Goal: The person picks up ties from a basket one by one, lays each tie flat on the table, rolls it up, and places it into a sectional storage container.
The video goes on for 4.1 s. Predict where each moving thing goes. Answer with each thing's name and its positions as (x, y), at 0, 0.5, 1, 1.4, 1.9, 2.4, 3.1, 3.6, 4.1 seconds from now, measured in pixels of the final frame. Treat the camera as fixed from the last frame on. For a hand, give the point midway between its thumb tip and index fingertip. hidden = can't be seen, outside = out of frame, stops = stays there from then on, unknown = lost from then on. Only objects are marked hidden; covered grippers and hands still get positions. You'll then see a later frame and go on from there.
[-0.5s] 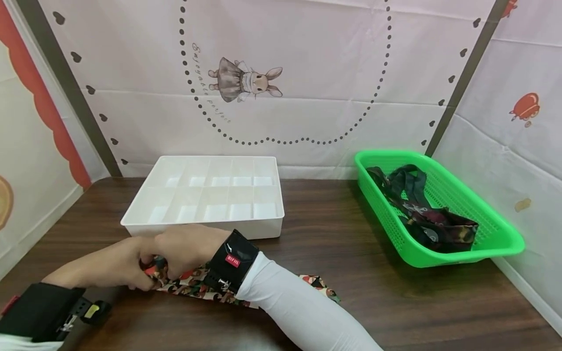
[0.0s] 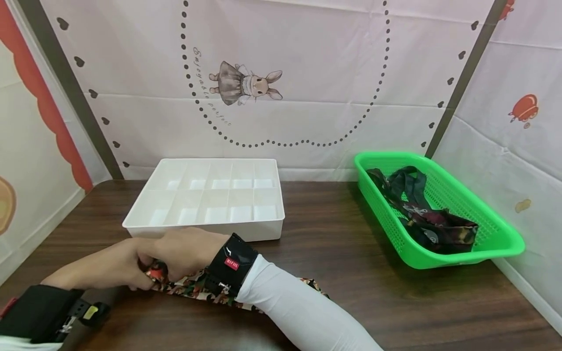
left hand: (149, 277) (150, 273) (151, 271) (152, 271) (153, 273) (155, 272) stops
right hand: (156, 270) (157, 271) (156, 271) (154, 273) (153, 268) (155, 261) (165, 263) (161, 265) (151, 270)

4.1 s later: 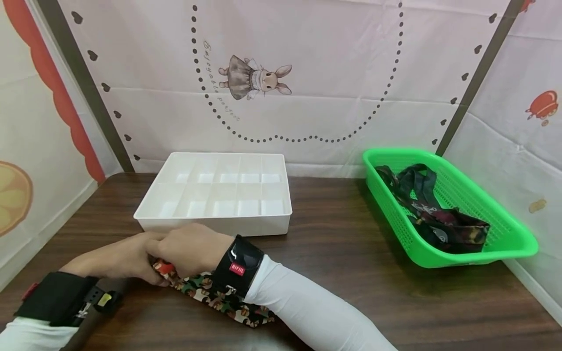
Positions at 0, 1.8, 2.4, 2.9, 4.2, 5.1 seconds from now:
colorful patterned tie: (202, 287) (191, 281) (187, 279) (174, 267) stops
right hand: (162, 262) (162, 253) (158, 252) (165, 254) (167, 252) (166, 257)

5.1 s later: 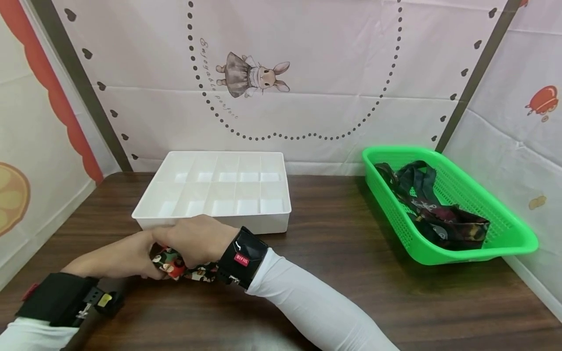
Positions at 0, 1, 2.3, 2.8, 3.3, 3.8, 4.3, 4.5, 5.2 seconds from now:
colorful patterned tie: (176, 266) (180, 264) (182, 268) (183, 267) (180, 264) (176, 264) (173, 266) (173, 277) (158, 235)
left hand: (168, 260) (172, 261) (173, 262) (173, 261) (171, 259) (174, 259) (167, 260) (168, 261) (154, 238)
right hand: (164, 257) (172, 250) (173, 252) (174, 249) (173, 252) (170, 255) (173, 259) (170, 261) (162, 212)

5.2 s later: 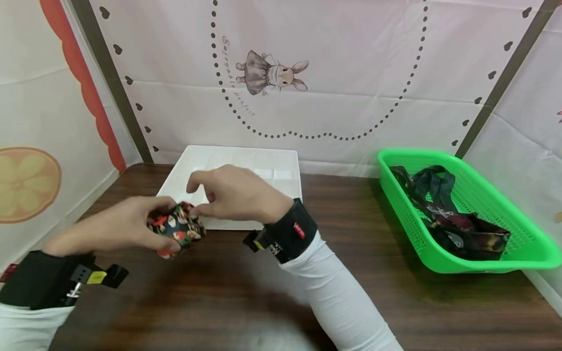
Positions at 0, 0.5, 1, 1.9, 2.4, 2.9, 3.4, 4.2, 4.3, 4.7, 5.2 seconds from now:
colorful patterned tie: (177, 225) (176, 181) (182, 183) (184, 182) (189, 181) (184, 189) (187, 187) (180, 192) stops
left hand: (173, 228) (163, 184) (168, 189) (170, 188) (169, 186) (162, 183) (166, 194) (188, 180) (213, 193) (261, 239) (262, 257)
right hand: (182, 204) (198, 171) (192, 177) (191, 178) (191, 179) (189, 179) (192, 180) (288, 160) (318, 150) (396, 167) (380, 174)

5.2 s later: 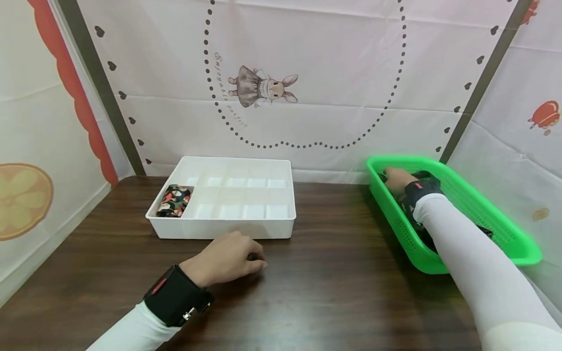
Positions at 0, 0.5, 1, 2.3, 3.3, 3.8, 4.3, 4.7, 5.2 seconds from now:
maroon patterned tie: (421, 232) (430, 212) (390, 182) (264, 249) (267, 271) (254, 246) (238, 260) (247, 272) (250, 266)
left hand: (257, 263) (253, 263) (256, 218) (190, 225) (78, 231) (46, 216) (55, 222) (84, 222) (79, 224)
right hand: (371, 180) (397, 126) (342, 74) (254, 255) (293, 278) (316, 260) (342, 265) (369, 270) (384, 263)

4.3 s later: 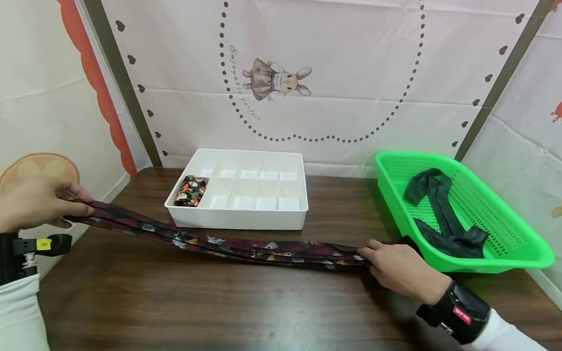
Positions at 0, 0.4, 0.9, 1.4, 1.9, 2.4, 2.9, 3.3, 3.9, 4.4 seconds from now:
maroon patterned tie: (250, 251) (259, 262) (262, 257) (263, 263) (272, 264) (332, 278) (336, 278) (285, 274) (348, 280) (354, 280)
left hand: (83, 210) (108, 210) (103, 212) (107, 222) (109, 228) (164, 252) (168, 257) (164, 258) (163, 257) (170, 258)
right hand: (351, 260) (378, 266) (394, 259) (392, 282) (408, 289) unknown

